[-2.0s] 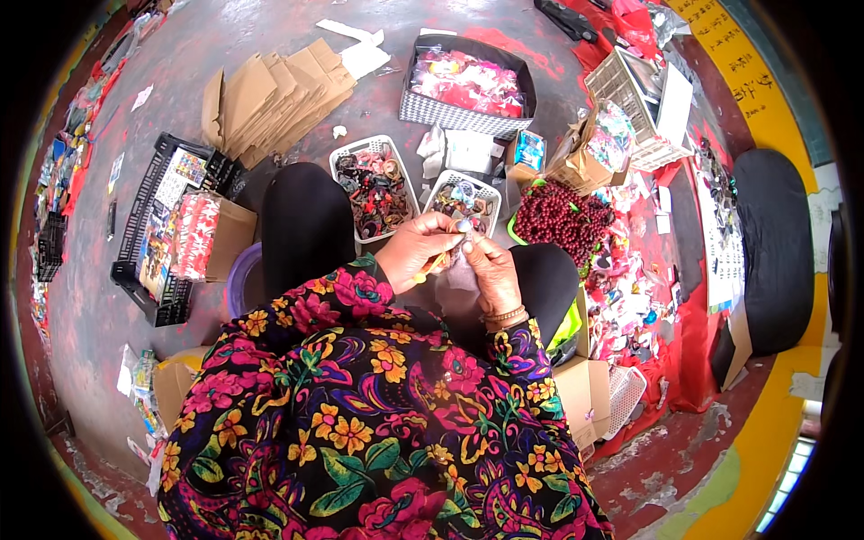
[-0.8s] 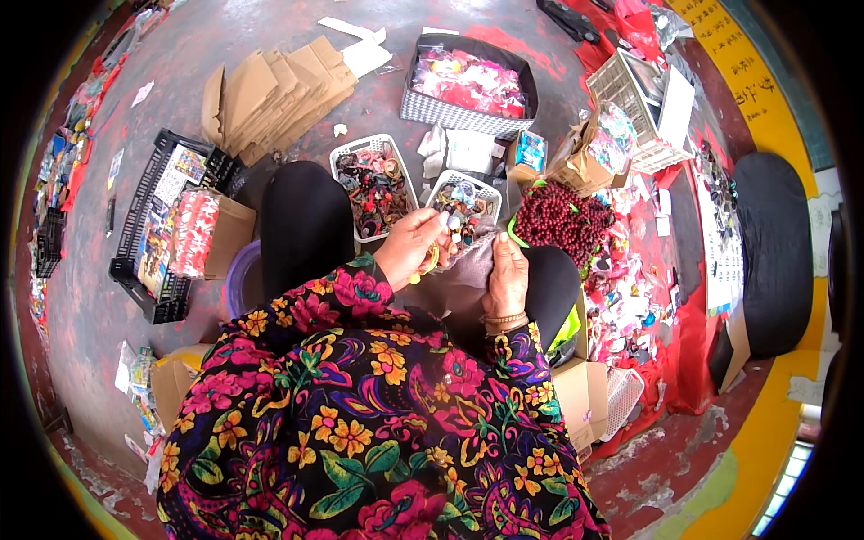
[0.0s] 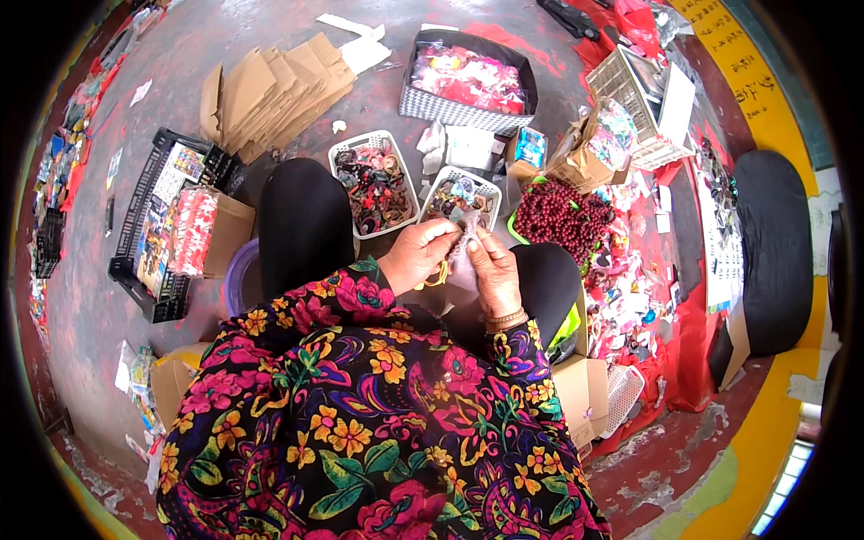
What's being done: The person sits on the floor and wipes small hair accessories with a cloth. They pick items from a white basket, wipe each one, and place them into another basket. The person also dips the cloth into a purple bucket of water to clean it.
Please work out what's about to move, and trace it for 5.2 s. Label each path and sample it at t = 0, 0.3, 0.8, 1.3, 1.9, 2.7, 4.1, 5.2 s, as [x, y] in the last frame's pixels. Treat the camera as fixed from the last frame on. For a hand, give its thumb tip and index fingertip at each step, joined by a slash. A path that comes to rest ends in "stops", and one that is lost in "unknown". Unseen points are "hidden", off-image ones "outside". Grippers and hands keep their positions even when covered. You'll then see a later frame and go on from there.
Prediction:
mauve wiping cloth: [463, 265] [459, 267] [463, 271] [469, 263] [460, 278] [443, 279] [455, 278] [458, 273]
yellow hair tie with bead: [437, 271] [435, 273] [434, 276] [420, 242] [435, 265] [431, 243] [445, 247] [449, 227]
left hand: [456, 236]/[461, 243] [451, 240]/[452, 248] [458, 247]/[458, 263] [431, 207]/[439, 218] [453, 236]/[458, 244] [430, 219]/[443, 219] [451, 234]/[460, 240] [430, 211]/[444, 214]
right hand: [468, 245]/[467, 231] [459, 249]/[461, 239] [481, 241]/[474, 258] [496, 233]/[474, 230] [475, 239]/[471, 253] [449, 258]/[451, 239] [474, 243]/[473, 245] [484, 243]/[472, 245]

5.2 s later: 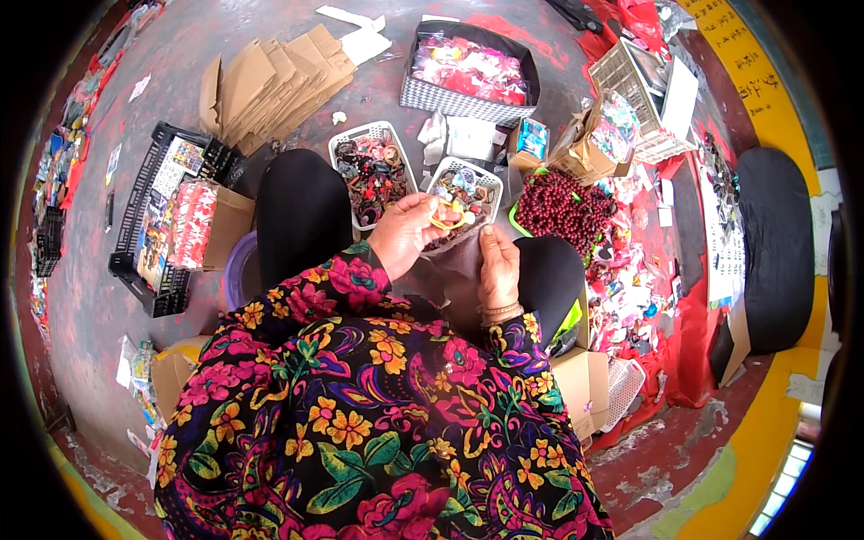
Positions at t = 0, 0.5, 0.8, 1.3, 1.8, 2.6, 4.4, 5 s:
yellow hair tie with bead: [450, 216] [444, 239] [451, 239] [435, 208] [447, 227] [439, 261] [462, 170] [462, 170]
left hand: [431, 200]/[445, 203] [449, 228]/[453, 232] [455, 233]/[461, 238] [417, 195]/[430, 194] [428, 211]/[440, 206] [435, 237]/[445, 242] [366, 161]/[362, 149] [382, 203]/[383, 194]
right hand: [486, 232]/[473, 235] [463, 238]/[469, 229] [482, 234]/[474, 239] [482, 229]/[480, 213] [472, 239]/[465, 242] [467, 242]/[464, 250] [494, 237]/[482, 237] [486, 236]/[474, 235]

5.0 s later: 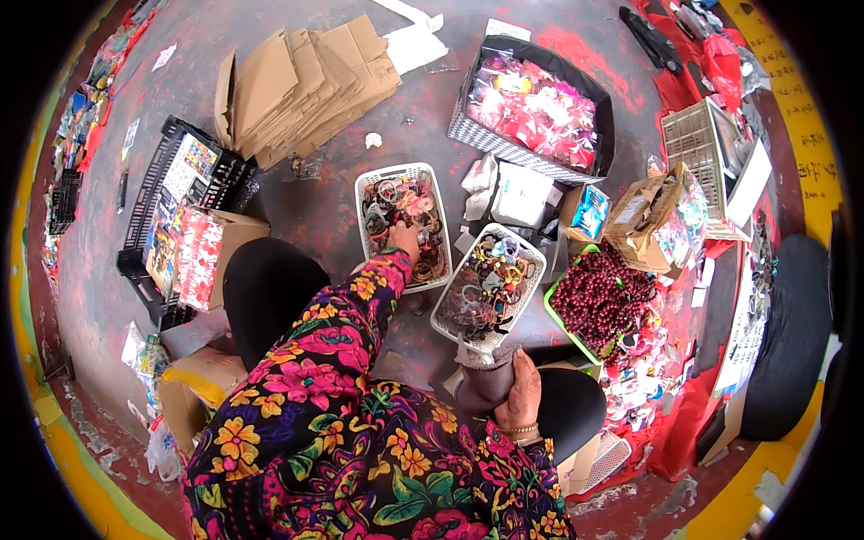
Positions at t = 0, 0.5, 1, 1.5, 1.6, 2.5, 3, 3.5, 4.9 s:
mauve wiping cloth: [483, 382] [478, 395] [476, 383] [483, 409] [479, 415] [458, 387] [453, 411] [465, 412] [468, 411]
pink hair tie with flower charm: [412, 202] [386, 203] [402, 218] [442, 412] [442, 419] [456, 372] [460, 408] [470, 409] [458, 432]
left hand: [411, 241]/[413, 230] [395, 211]/[390, 206] [401, 222]/[406, 206] [442, 375]/[462, 360] [446, 380]/[463, 371] [458, 353]/[461, 339] [465, 377]/[477, 361] [465, 377]/[475, 362] [467, 396]/[467, 398]
right hand: [520, 353]/[507, 348] [525, 364]/[510, 360] [513, 357]/[498, 346] [518, 395]/[511, 362] [522, 397]/[513, 365] [479, 366]/[484, 339] [472, 390]/[483, 379] [503, 388]/[494, 367] [486, 393]/[488, 384]

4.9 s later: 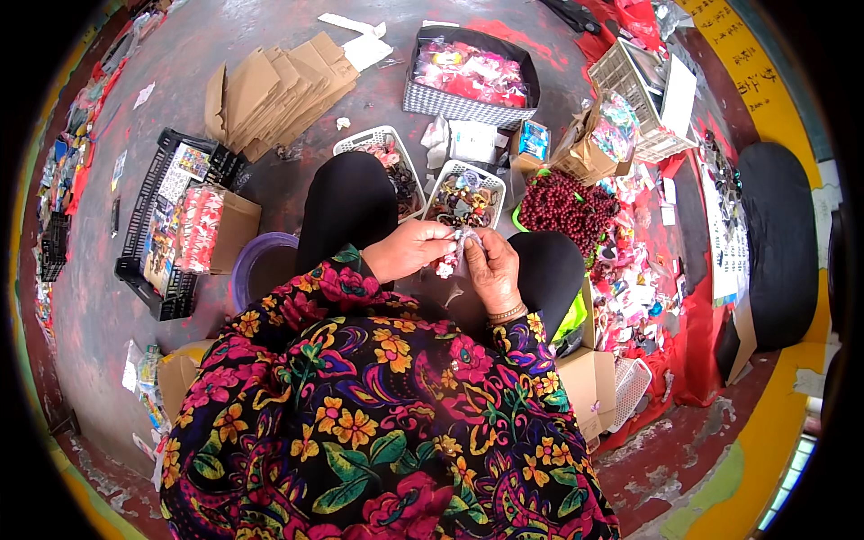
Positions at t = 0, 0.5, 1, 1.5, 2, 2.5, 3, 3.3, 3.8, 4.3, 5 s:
mauve wiping cloth: [459, 267] [465, 267] [465, 279] [454, 263] [463, 273] [457, 265] [465, 268] [459, 280] [474, 261] [482, 253] [437, 225]
pink hair tie with flower charm: [448, 259] [442, 248] [451, 263] [440, 254] [447, 264] [440, 257] [451, 264] [446, 258] [439, 214] [433, 207] [445, 221]
left hand: [453, 247]/[455, 254] [446, 233]/[452, 238] [457, 254]/[459, 260] [445, 239]/[444, 254] [447, 250]/[457, 244] [445, 237]/[449, 233] [454, 243]/[454, 252] [454, 245]/[457, 251] [429, 207]/[437, 206] [425, 205]/[436, 200] [430, 210]/[449, 192]
right hand: [469, 241]/[469, 236] [490, 232]/[484, 221] [477, 231]/[472, 246] [457, 247]/[458, 233] [481, 233]/[472, 232] [457, 244]/[460, 227] [470, 238]/[466, 247] [488, 229]/[472, 233] [490, 233]/[488, 214] [512, 221]/[509, 211] [471, 232]/[464, 223]

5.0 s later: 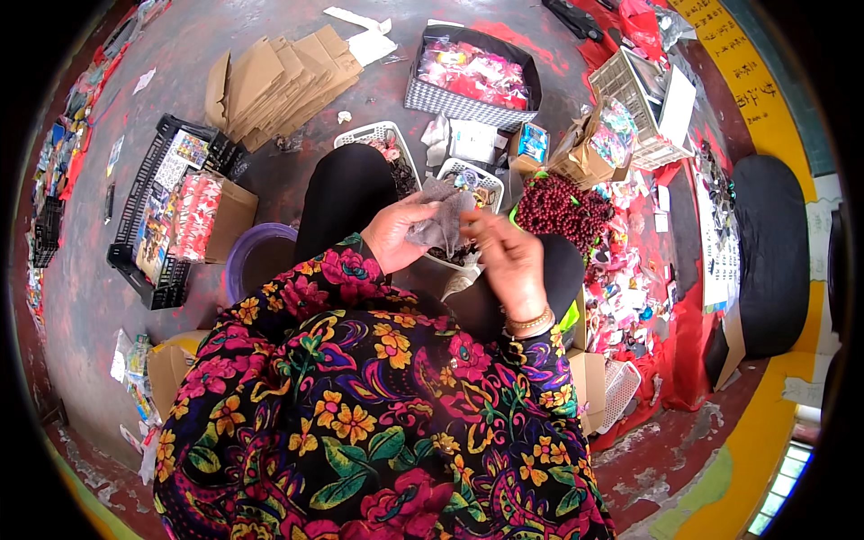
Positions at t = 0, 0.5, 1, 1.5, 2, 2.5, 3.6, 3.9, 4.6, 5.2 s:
mauve wiping cloth: [443, 220] [449, 263] [456, 242] [463, 266] [454, 254] [464, 259] [467, 259] [454, 253] [491, 237] [450, 263]
pink hair tie with flower charm: [449, 217] [457, 227] [471, 223] [461, 217] [450, 211] [457, 223] [451, 205] [447, 214] [452, 217] [447, 235]
left hand: [437, 205]/[455, 189] [457, 240]/[476, 223] [457, 254]/[481, 226] [470, 239]/[468, 234] [447, 216]/[452, 208] [452, 225]/[457, 219] [443, 213]/[446, 210] [451, 227]/[451, 221] [443, 230]/[447, 227] [446, 244]/[448, 242]
right hand: [477, 228]/[471, 219] [465, 225]/[455, 217] [481, 227]/[476, 217] [486, 220]/[478, 219] [468, 231]/[462, 217] [499, 220]/[479, 215] [503, 217]/[478, 210] [472, 232]/[470, 211] [519, 218]/[505, 204] [452, 236]/[461, 241]

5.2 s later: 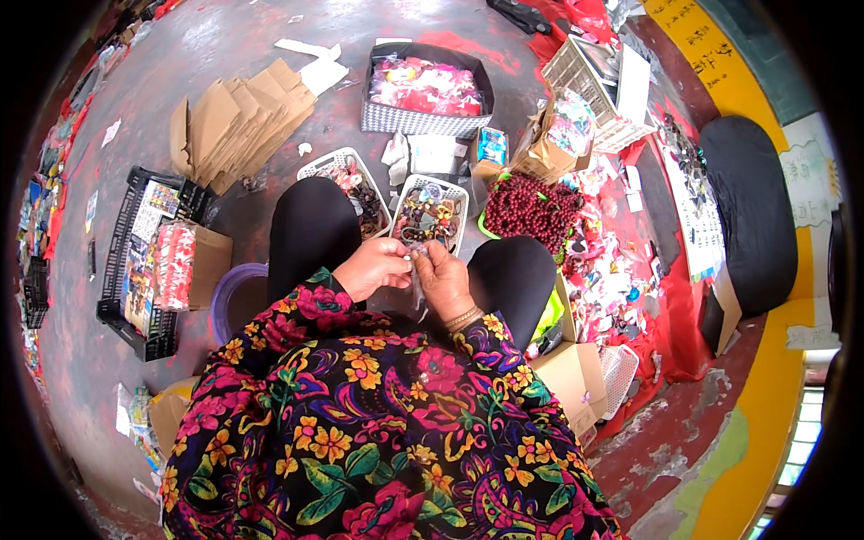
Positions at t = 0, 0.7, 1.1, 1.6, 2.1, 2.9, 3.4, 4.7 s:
mauve wiping cloth: [417, 281] [420, 288] [427, 290] [421, 302] [444, 282] [418, 297] [412, 298] [410, 287]
pink hair tie with flower charm: [409, 254] [409, 260] [417, 257] [412, 241] [407, 227] hidden hidden hidden
left hand: [409, 264]/[411, 260] [405, 264]/[411, 263] [419, 265]/[420, 262] [411, 281]/[415, 276] [398, 236]/[406, 230] [384, 264]/[385, 268] [358, 233]/[357, 218] [347, 169]/[347, 167]
right hand: [414, 254]/[424, 257] [410, 269]/[414, 261] [445, 239]/[433, 244] [421, 255]/[421, 263] [476, 241]/[459, 248] [432, 252]/[424, 264] [413, 267]/[408, 276] [410, 252]/[407, 266]

